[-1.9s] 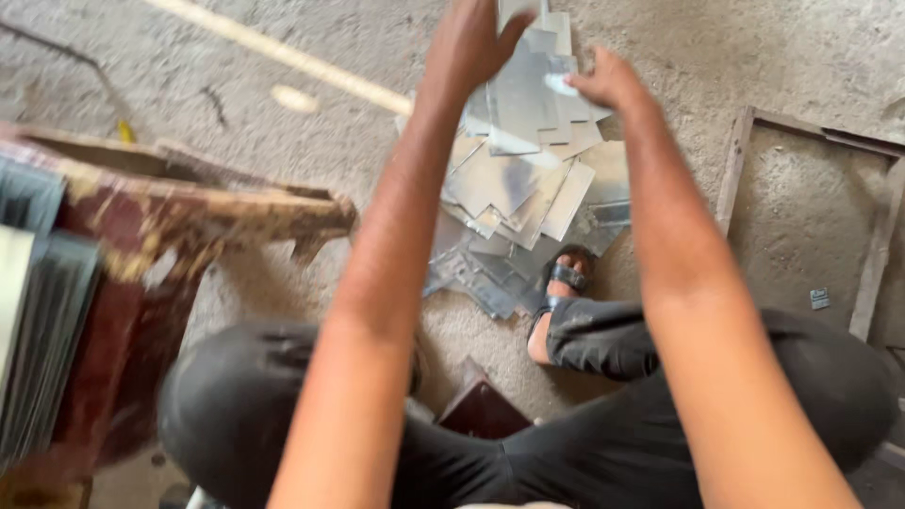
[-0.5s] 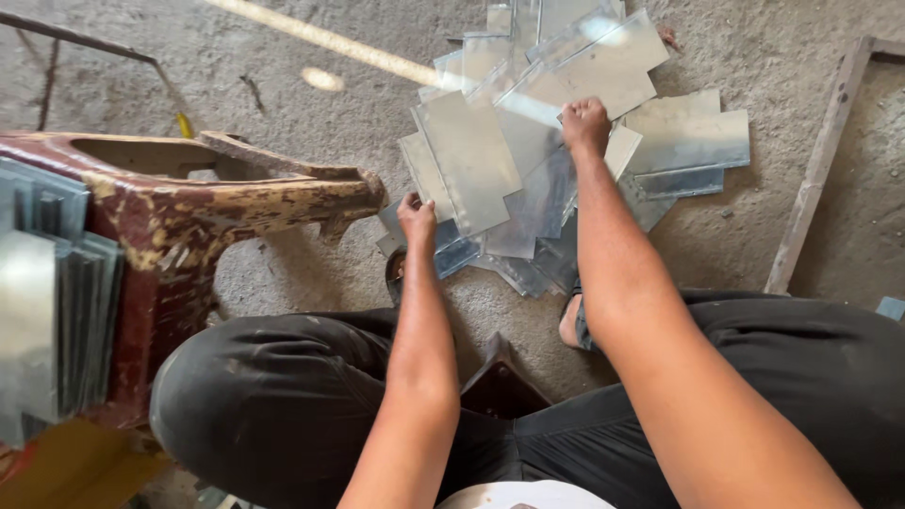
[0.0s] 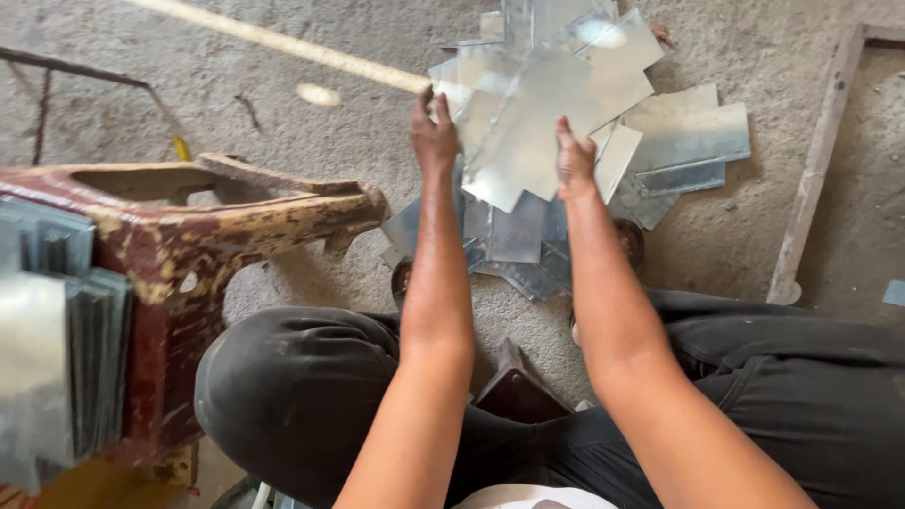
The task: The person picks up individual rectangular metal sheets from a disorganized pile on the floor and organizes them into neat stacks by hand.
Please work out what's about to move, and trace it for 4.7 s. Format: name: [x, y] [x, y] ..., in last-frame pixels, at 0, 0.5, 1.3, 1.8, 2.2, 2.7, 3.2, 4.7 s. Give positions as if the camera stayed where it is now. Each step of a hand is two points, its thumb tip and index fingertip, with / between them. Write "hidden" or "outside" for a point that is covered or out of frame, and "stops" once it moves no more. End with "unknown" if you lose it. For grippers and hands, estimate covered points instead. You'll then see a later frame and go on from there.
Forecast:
bundle of notched metal sheets: [520, 130] [498, 125] [406, 179] [401, 235] [406, 247] [405, 238] [367, 181] [400, 200]
notched silver metal sheet: [509, 226] [509, 226] [509, 226] [506, 194] [407, 247] hidden hidden hidden
bluish metal sheet: [413, 233] [413, 233] [413, 233] [413, 233] [425, 227] [437, 221] [464, 254] hidden
notched silver metal sheet: [611, 68] [611, 68] [611, 68] [611, 68] [611, 68] [611, 68] [611, 68] [572, 52]
left hand: [445, 96]/[430, 84] [474, 135]/[434, 89] [402, 147]/[368, 128] [377, 187]/[361, 166] [360, 191]/[355, 182] [381, 203]/[355, 178] [350, 164]/[322, 109] [381, 184]/[358, 151]
right hand: [556, 114]/[551, 130] [523, 163]/[527, 171] [414, 187]/[416, 158] [530, 175]/[564, 165] [416, 186]/[425, 164] [425, 200]/[402, 163] [449, 226]/[445, 211] [569, 74]/[594, 96]

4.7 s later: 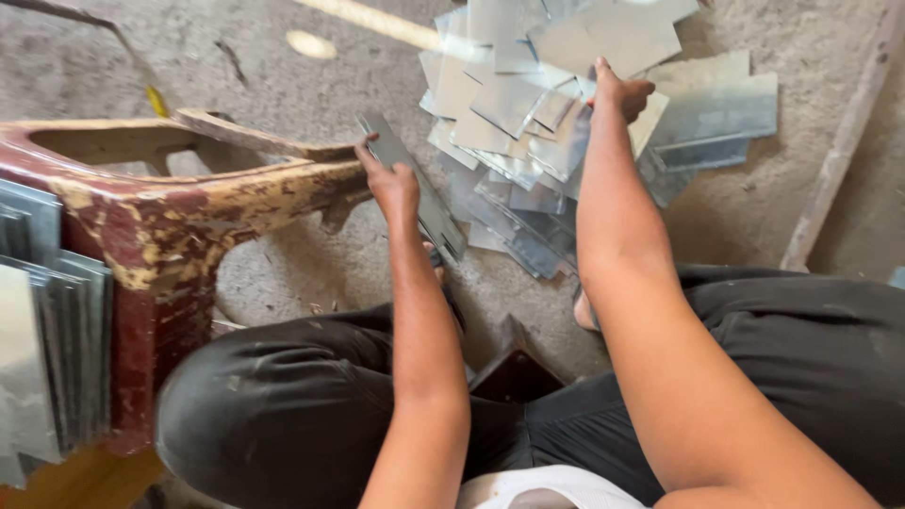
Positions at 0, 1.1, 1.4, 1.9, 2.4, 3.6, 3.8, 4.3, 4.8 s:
bundle of notched metal sheets: [414, 188] [411, 191] [415, 190] [423, 188] [387, 214] stops
notched silver metal sheet: [608, 35] [420, 191] hidden hidden hidden hidden hidden hidden hidden
notched silver metal sheet: [584, 24] [584, 24] [606, 26] outside [576, 11] stops
left hand: [396, 170]/[373, 133] [381, 152]/[353, 135] [398, 174]/[351, 135] [395, 175]/[378, 141] [392, 150]/[328, 105] [328, 330]/[341, 273] [348, 323]/[361, 265] [382, 314]/[383, 274] [373, 313]/[377, 270]
right hand: [601, 59]/[625, 84] [431, 171]/[436, 142] [614, 25]/[667, 15] [599, 27]/[638, 35] outside [358, 276]/[338, 258] [359, 288]/[345, 274] [386, 277]/[384, 266] [382, 284]/[374, 271]

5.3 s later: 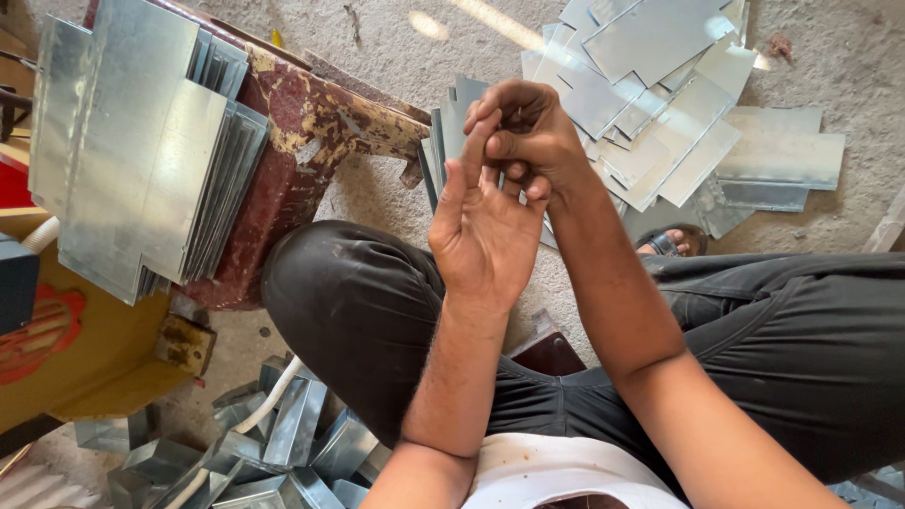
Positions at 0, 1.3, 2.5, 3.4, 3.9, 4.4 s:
bundle of notched metal sheets: [452, 139] [452, 139] [480, 143] [477, 134] [470, 126] [478, 121]
notched silver metal sheet: [656, 31] hidden [648, 49] [608, 54] [487, 124] hidden
left hand: [445, 163]/[488, 117] [510, 33]/[482, 33] [462, 160]/[430, 153] [473, 143]/[432, 110] [417, 131]/[424, 122] [392, 151]/[444, 108]
right hand: [489, 142]/[485, 113] [620, 49]/[631, 27] [659, 66]/[709, 68] [645, 55]/[676, 20] [488, 124]/[500, 100] [480, 157]/[496, 106]

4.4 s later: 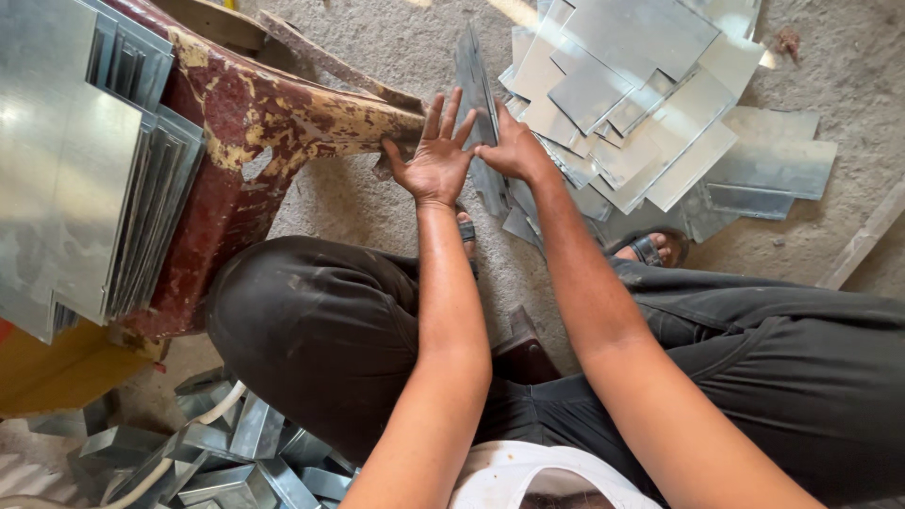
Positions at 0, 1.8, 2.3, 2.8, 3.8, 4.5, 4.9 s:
notched silver metal sheet: [639, 31] [625, 34] [614, 62] [530, 92] hidden hidden hidden
notched silver metal sheet: hidden hidden hidden [638, 30] [644, 67] [593, 120] [573, 117]
left hand: [380, 143]/[442, 98] [477, 104]/[429, 50] [480, 113]/[444, 41] [478, 102]/[448, 63] [484, 100]/[459, 52] [492, 95]/[453, 48] [494, 96]/[450, 47]
right hand: [479, 153]/[499, 94] [666, 29]/[716, 1] [646, 19]/[664, 19] [551, 84]/[566, 77] [701, 18]/outside [584, 115]/[608, 41] [591, 152]/[651, 133]

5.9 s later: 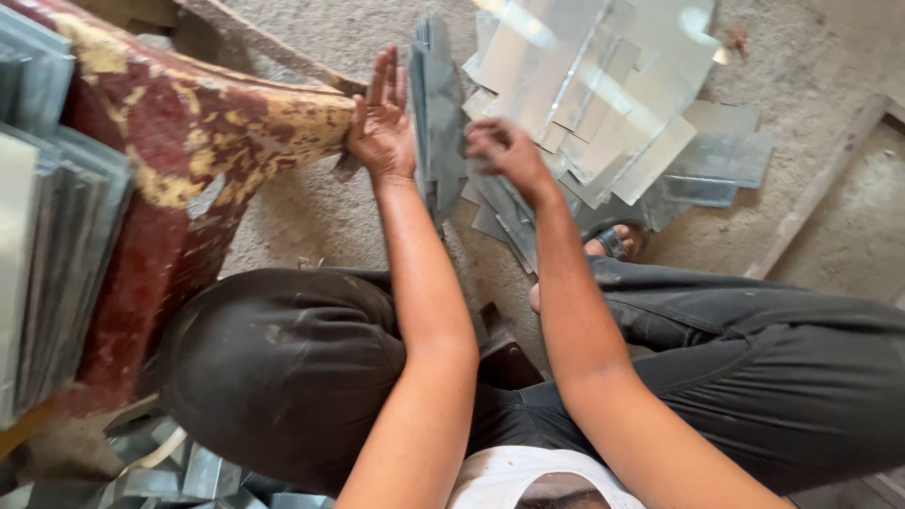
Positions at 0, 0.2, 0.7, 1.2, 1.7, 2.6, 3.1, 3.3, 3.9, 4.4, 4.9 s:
bundle of notched metal sheets: [436, 120] [436, 120] [436, 120] [436, 120] [434, 120] [434, 118] [434, 109] [435, 102] [437, 93] stops
notched silver metal sheet: [639, 134] [639, 134] [654, 124] [655, 128] [681, 113] [457, 118] hidden hidden hidden hidden hidden
overlapping notched metal sheets: [544, 64] [544, 64] [544, 64] [544, 64] [544, 64] [544, 64] [544, 64] [544, 64] outside outside [504, 173]
left hand: [350, 96]/[379, 53] [349, 98]/[377, 54] [347, 103]/[374, 54] [357, 105]/[368, 51] [436, 105]/[386, 36] [410, 76]/[385, 54] [443, 98]/[381, 56] [443, 96]/[383, 57] [446, 93]/[382, 57] [446, 93]/[385, 52] [450, 60]/[371, 39]
right hand: [479, 141]/[476, 132] [607, 124]/[630, 120] [636, 159]/[667, 164] [652, 149]/[676, 154] [703, 125]/[724, 113] [459, 109]/[467, 98] [592, 49]/[609, 49] unknown

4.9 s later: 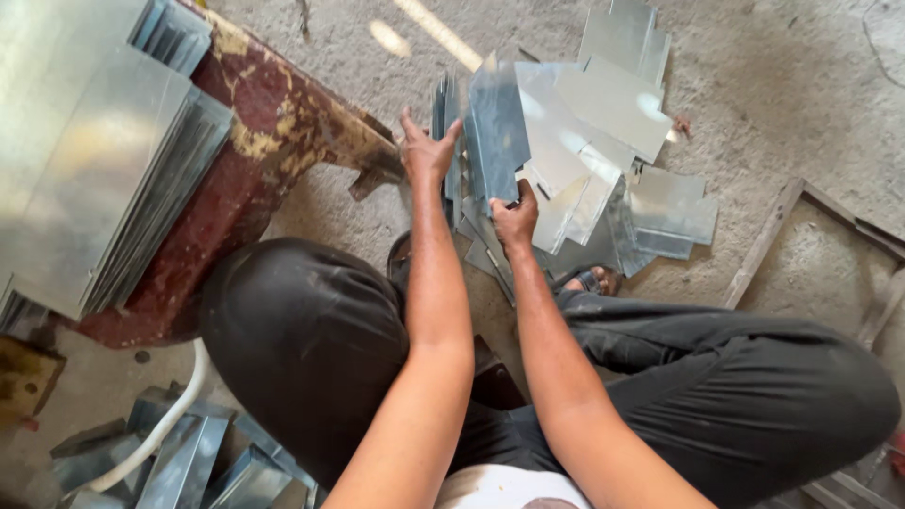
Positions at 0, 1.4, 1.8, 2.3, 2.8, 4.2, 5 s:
bundle of notched metal sheets: [450, 148] [439, 164] [451, 161] [413, 145] [405, 187] [403, 166] outside
left hand: [459, 121]/[398, 104] [451, 149]/[414, 83] [480, 136]/[455, 75] [470, 102]/[450, 87] [398, 122]/[377, 101] [402, 87]/[348, 43] unknown
right hand: [491, 198]/[506, 181] [434, 212]/[412, 213] [436, 207]/[413, 204] [421, 209]/[395, 206] [427, 214]/[393, 216] [431, 200]/[416, 204] [214, 235]/[223, 202]

